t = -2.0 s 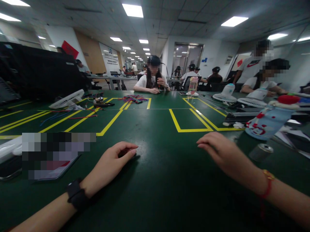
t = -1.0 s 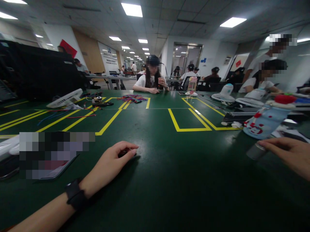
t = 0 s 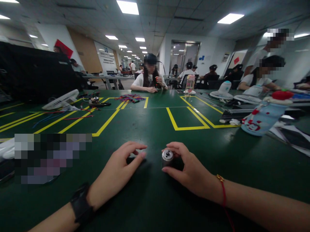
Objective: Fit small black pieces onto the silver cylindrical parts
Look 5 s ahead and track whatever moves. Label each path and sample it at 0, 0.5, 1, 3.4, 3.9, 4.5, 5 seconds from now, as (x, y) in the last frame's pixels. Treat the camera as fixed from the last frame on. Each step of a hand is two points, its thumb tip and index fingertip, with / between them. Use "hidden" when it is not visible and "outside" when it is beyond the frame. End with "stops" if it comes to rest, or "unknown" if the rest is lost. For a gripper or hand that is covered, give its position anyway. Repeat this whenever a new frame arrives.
silver cylindrical motor: (168, 159) (170, 158) (175, 160) (225, 146) (169, 159) (168, 161) (169, 157)
left hand: (147, 153)/(150, 148) (169, 150)/(170, 156) (160, 162)/(165, 157) (131, 157)/(134, 152) stops
right hand: (167, 169)/(166, 146) (168, 170)/(170, 152) (175, 171)/(170, 151) (227, 143)/(222, 134) (171, 147)/(159, 153) (170, 150)/(157, 159) (173, 148)/(158, 154)

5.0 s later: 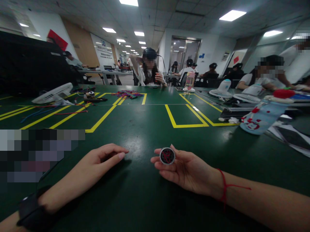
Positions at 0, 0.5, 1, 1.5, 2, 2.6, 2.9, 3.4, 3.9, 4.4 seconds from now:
silver cylindrical motor: (167, 156) (163, 158) (161, 163) (160, 163) (168, 151) (163, 159) (163, 159) (171, 158) (253, 148) (253, 148)
small black ring piece: hidden hidden hidden hidden hidden (163, 156) (158, 161) (151, 167) (151, 167) hidden
left hand: (125, 155)/(129, 153) (129, 163)/(138, 148) (141, 187)/(159, 167) (145, 191)/(161, 168) (136, 172)/(144, 151) (162, 150)/(165, 155) (161, 152)/(165, 153) (146, 166)/(151, 156) (120, 153)/(122, 147) (122, 153)/(123, 149)
right hand: (171, 146)/(155, 153) (168, 147)/(155, 153) (167, 151)/(154, 154) (167, 152)/(155, 154) (170, 157)/(163, 135) (160, 173)/(161, 147) (160, 173)/(160, 151) (174, 167)/(174, 147) (236, 148)/(252, 130) (178, 147)/(175, 147)

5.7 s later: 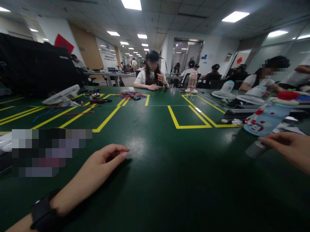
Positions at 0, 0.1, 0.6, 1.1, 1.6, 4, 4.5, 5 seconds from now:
silver cylindrical motor: (255, 149) (255, 149) (255, 149) (199, 151) (163, 158) (263, 149) (263, 149) (249, 144)
left hand: (128, 154)/(129, 150) (128, 154)/(129, 151) (128, 153)/(129, 151) (128, 154)/(129, 151) (163, 155)/(167, 153) (130, 144)/(132, 146) stops

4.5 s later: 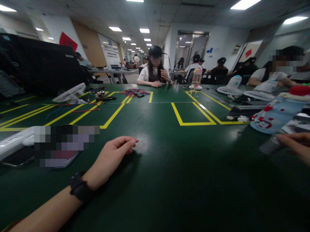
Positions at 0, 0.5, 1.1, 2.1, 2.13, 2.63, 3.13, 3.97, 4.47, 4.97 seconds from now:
silver cylindrical motor: (271, 146) (255, 142) (172, 150) (259, 140) (262, 142) (261, 144) (261, 144) (260, 143) (176, 145) (170, 146)
small black ring piece: hidden hidden (171, 145) (164, 154) stops
left hand: (136, 140)/(138, 142) (137, 140)/(138, 142) (161, 144)/(163, 141) (136, 140)/(137, 136) (136, 140)/(138, 136) (138, 141)/(140, 138) (139, 142)/(140, 141) (140, 142)/(141, 141) (140, 142)/(141, 141) (170, 140)/(173, 141)

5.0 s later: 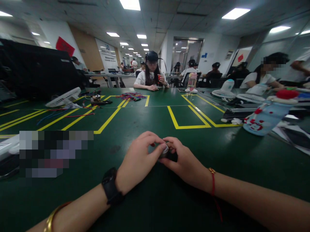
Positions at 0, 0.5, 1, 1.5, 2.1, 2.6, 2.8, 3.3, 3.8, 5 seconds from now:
silver cylindrical motor: (164, 151) (169, 150) (256, 144) (256, 144) (256, 144) (256, 144) (256, 144) (250, 142) (164, 151) (235, 137)
small black ring piece: (157, 159) (157, 159) (157, 159) hidden hidden hidden hidden hidden (164, 146) (160, 157)
left hand: (164, 144)/(167, 146) (157, 151)/(158, 146) (127, 145)/(129, 143) (130, 145)/(132, 145) (132, 146)/(133, 147) (131, 147)/(133, 146) (132, 147)/(133, 146) (133, 147)/(135, 148) (138, 151)/(139, 148) (130, 148)/(131, 146)
right hand: (163, 160)/(163, 140) (170, 159)/(168, 139) (246, 144)/(255, 134) (161, 159)/(159, 154) (262, 135)/(265, 138) (264, 134)/(269, 136) (262, 135)/(268, 137) (251, 141)/(255, 134) (163, 160)/(160, 140) (226, 140)/(232, 129)

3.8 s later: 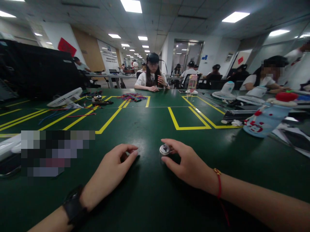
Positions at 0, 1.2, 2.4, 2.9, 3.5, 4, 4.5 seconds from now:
silver cylindrical motor: (165, 152) (235, 139) (247, 147) (247, 147) (245, 146) (164, 151) (165, 150)
small black ring piece: (165, 147) (161, 158) hidden hidden hidden hidden (163, 139)
left hand: (139, 152)/(140, 149) (131, 148)/(133, 146) (134, 148)/(135, 151) (134, 149)/(135, 151) (134, 149)/(135, 151) (135, 149)/(136, 150) (163, 139)/(165, 142)
right hand: (164, 160)/(161, 141) (227, 141)/(232, 130) (255, 142)/(255, 142) unknown

